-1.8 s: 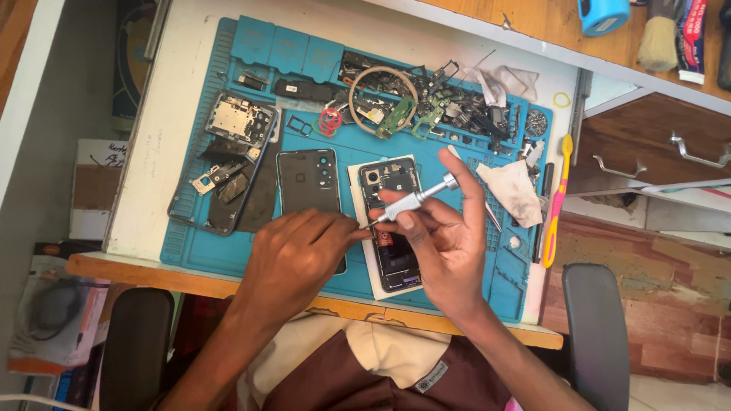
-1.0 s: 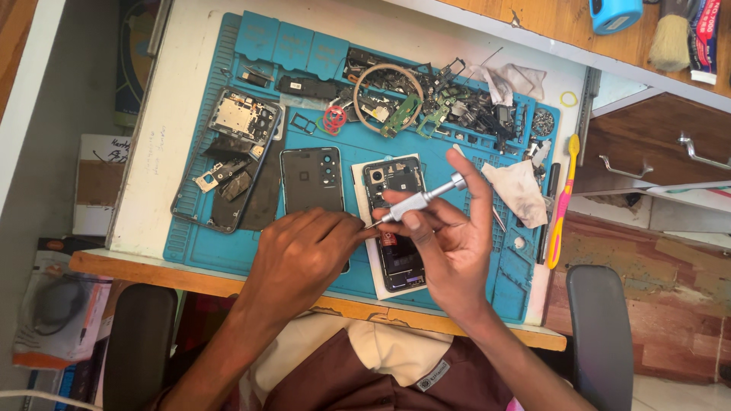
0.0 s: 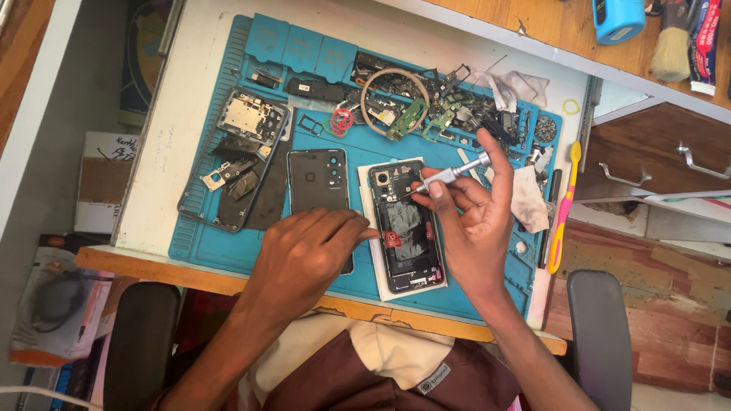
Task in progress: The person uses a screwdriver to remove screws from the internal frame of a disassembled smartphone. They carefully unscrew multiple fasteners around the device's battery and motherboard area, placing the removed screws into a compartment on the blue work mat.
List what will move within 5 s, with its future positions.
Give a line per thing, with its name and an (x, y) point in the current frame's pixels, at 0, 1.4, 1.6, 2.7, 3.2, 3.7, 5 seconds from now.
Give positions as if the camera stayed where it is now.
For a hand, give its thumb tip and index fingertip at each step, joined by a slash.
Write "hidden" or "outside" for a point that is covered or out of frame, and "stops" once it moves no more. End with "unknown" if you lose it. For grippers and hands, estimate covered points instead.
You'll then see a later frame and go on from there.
silver precision screwdriver: (448, 176) (419, 190) (419, 188) (419, 209) (417, 212) (420, 212) (450, 141)
left hand: (362, 244)/(360, 229) (347, 252)/(363, 218) (354, 246)/(359, 227) (348, 244)/(351, 232) (354, 241)/(355, 235) (371, 244)/(361, 210) (357, 232)/(354, 217)
right hand: (436, 185)/(481, 135) (413, 202)/(431, 164) (424, 198)/(430, 162) (404, 226)/(460, 165) (403, 229)/(460, 169) (407, 228)/(464, 170) (433, 143)/(489, 100)

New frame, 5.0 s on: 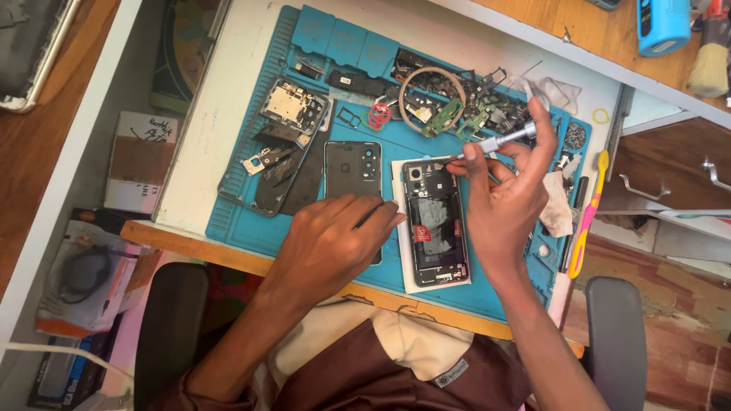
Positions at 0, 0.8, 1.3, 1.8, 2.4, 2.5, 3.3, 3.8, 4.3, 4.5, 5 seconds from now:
silver precision screwdriver: (489, 145) (469, 155) (476, 156) (490, 152) (478, 157) (469, 158) (470, 155) (467, 155) (467, 156) (483, 156) (398, 196)
left hand: (391, 227)/(389, 212) (384, 211)/(373, 205) (437, 233)/(437, 167) (438, 216)/(424, 165) (371, 160)/(377, 148) (358, 150)/(363, 139) (332, 131)/(341, 118) (328, 130)/(336, 120) (329, 130)/(337, 120) (328, 127)/(336, 117) (333, 131)/(341, 121)
right hand: (471, 146)/(532, 108) (468, 164)/(489, 123) (467, 164)/(506, 120) (474, 158)/(534, 124) (475, 167)/(510, 126) (473, 167)/(500, 122) (475, 164)/(486, 126) (472, 159)/(483, 128) (469, 161)/(484, 121) (474, 159)/(521, 124) (396, 210)/(408, 163)

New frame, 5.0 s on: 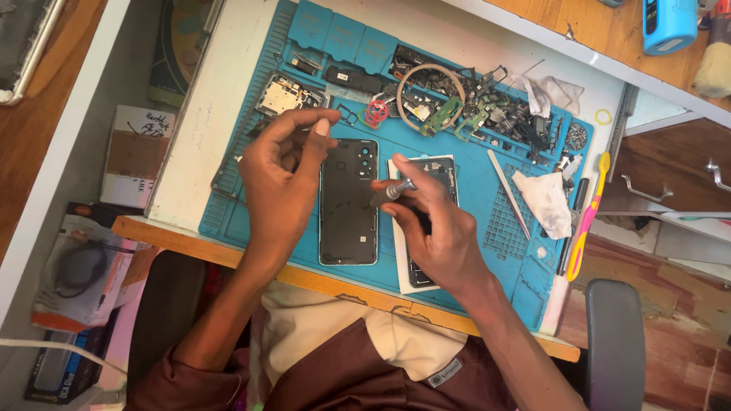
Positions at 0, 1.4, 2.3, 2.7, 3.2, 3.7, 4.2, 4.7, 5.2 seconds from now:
silver precision screwdriver: (392, 192) (447, 160) (452, 159) (500, 144) (481, 146) (477, 146) (478, 146) (474, 146) (445, 164)
left hand: (325, 125)/(333, 115) (392, 195)/(388, 179) stops
right hand: (390, 206)/(401, 158) (443, 172)/(486, 117) (452, 169)/(495, 116) (497, 148)/(548, 115) (475, 151)/(522, 111) (471, 153)/(519, 109) (473, 153)/(522, 110) (466, 155)/(513, 113) (452, 172)/(449, 137)

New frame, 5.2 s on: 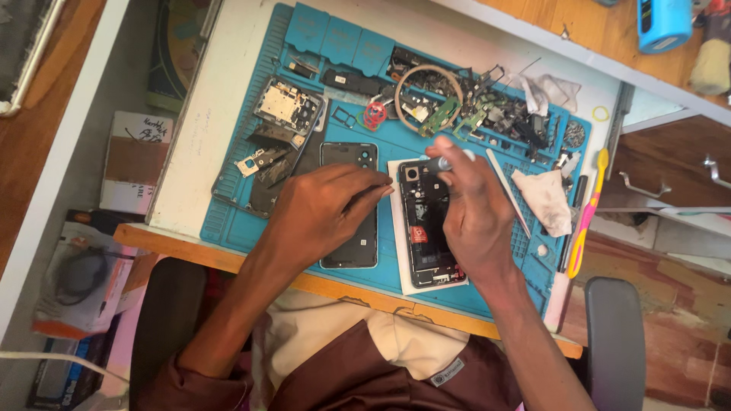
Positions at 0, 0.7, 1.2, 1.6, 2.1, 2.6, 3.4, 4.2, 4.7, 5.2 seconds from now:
silver precision screwdriver: (443, 163) (433, 155) (441, 148) (439, 151) (450, 145) (442, 157) (441, 170) (462, 145) (434, 166) (436, 164)
left hand: (385, 193)/(384, 178) (386, 196)/(385, 182) (384, 195)/(386, 180) (385, 201)/(386, 187) (379, 195)/(376, 183) (391, 203)/(385, 189) (393, 202)/(390, 186) (390, 198)/(387, 184) (384, 193)/(382, 179) (369, 173)/(364, 164)
right hand: (450, 171)/(446, 136) (450, 158)/(431, 129) (448, 156)/(446, 116) (440, 164)/(440, 122) (440, 159)/(469, 105) (433, 172)/(478, 104) (426, 188)/(472, 124) (453, 156)/(487, 95) (430, 181)/(440, 131) (446, 173)/(442, 134)

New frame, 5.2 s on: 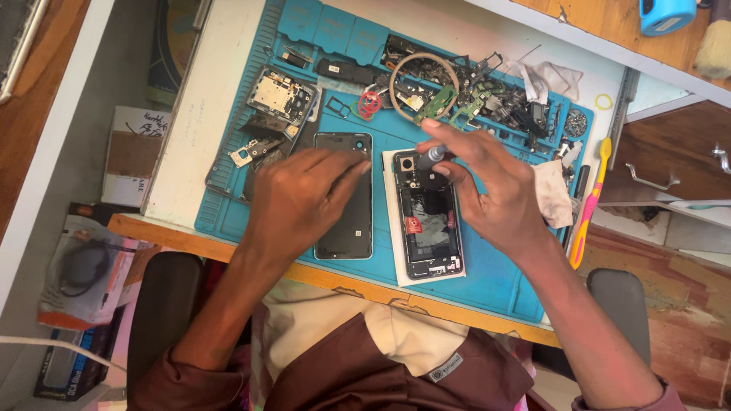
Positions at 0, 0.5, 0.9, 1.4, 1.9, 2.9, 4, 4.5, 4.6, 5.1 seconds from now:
silver precision screwdriver: (429, 158) (433, 156) (426, 159) (377, 194) (364, 175) (346, 192) (415, 152) (479, 164) (475, 169) (469, 172)
left hand: (362, 168)/(357, 159) (327, 146)/(321, 137) (327, 150)/(321, 141) (327, 149)/(321, 140) (323, 153)/(318, 142) (306, 141)/(307, 128) (360, 188)/(355, 173) (347, 178)/(346, 170) stops
right hand: (440, 167)/(434, 126) (430, 172)/(443, 124) (438, 165)/(428, 119) (375, 209)/(386, 145) (370, 189)/(375, 129) (349, 207)/(352, 152) (405, 170)/(451, 102) (432, 169)/(456, 161) (409, 206)/(469, 176) (388, 226)/(459, 205)

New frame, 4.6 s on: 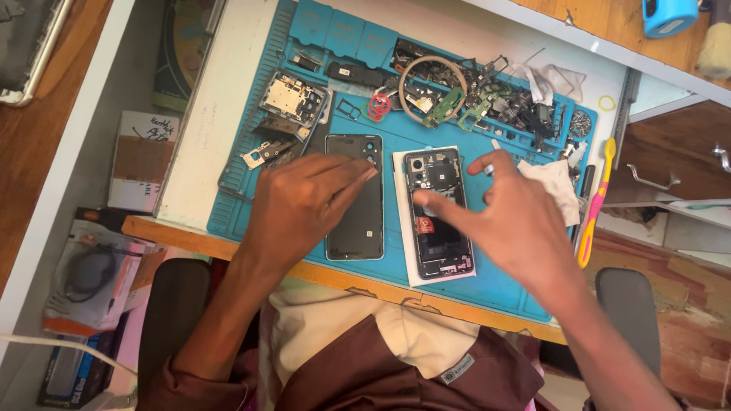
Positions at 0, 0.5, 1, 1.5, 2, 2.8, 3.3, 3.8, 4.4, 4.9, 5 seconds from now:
silver precision screwdriver: (490, 169) (483, 172) (476, 175) (504, 178) (501, 194) (519, 211) (510, 210) stops
opened smartphone with white box base: (439, 213) (437, 216) (428, 188) stops
left hand: (364, 177)/(363, 168) (366, 182)/(365, 171) (374, 198)/(374, 186) (417, 228)/(421, 209) (416, 229)/(426, 213) (408, 248)/(423, 236) (411, 272)/(434, 251) stops
right hand: (425, 206)/(482, 176) (402, 226)/(473, 205) (428, 188)/(465, 166) (500, 186)/(536, 128) (484, 208)/(550, 144) (513, 225)/(548, 166) (494, 214)/(537, 174) (498, 215)/(546, 175) (497, 220)/(545, 177) stops

